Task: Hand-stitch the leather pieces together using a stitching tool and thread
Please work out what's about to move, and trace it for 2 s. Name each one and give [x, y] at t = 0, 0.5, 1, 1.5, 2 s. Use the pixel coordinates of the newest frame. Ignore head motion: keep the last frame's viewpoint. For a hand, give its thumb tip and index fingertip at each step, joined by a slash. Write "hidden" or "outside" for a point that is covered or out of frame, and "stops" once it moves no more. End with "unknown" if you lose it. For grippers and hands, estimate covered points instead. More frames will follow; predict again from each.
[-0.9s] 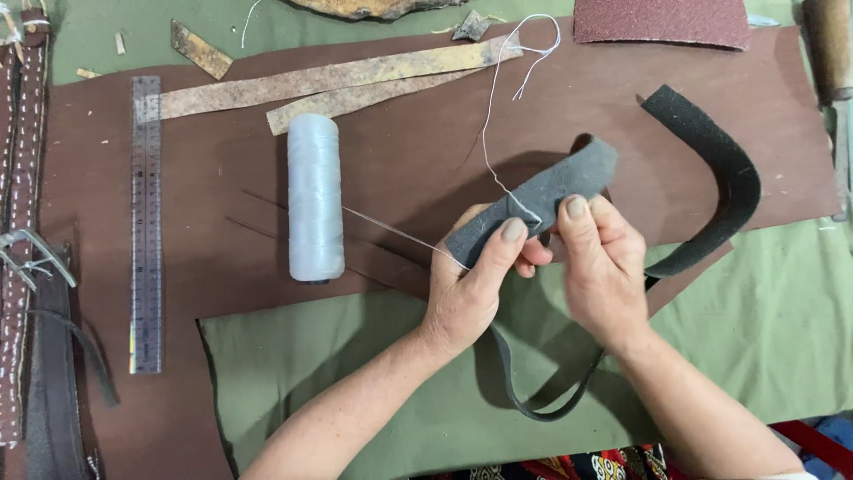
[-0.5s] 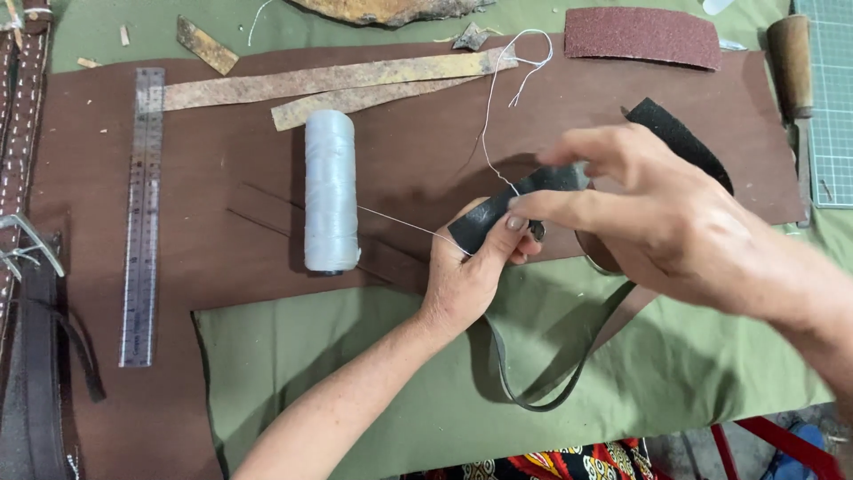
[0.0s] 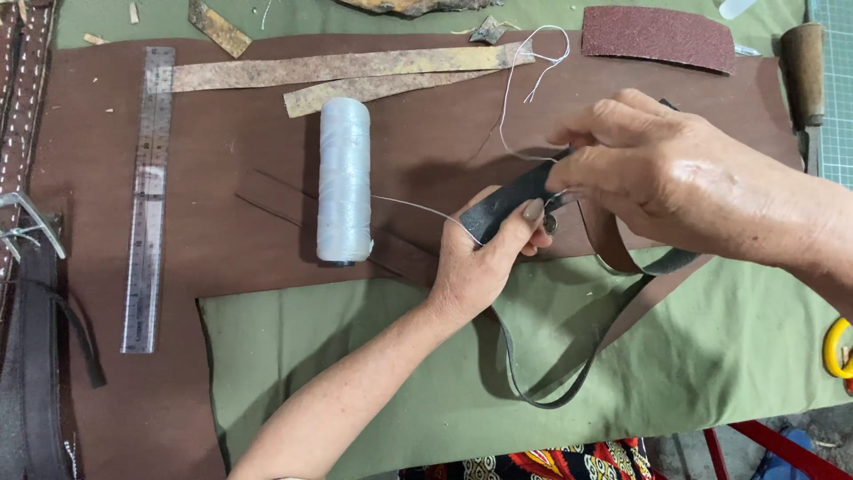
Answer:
dark leather strap: [514, 203] [516, 199] [513, 197] [494, 204] [504, 196]
white thread: [504, 131] [507, 123] [536, 122] [495, 130] [500, 129]
right hand: [591, 178]/[562, 191] [584, 187]/[564, 196] [657, 192]/[602, 226] [601, 220]/[556, 206] [548, 154]/[551, 167]

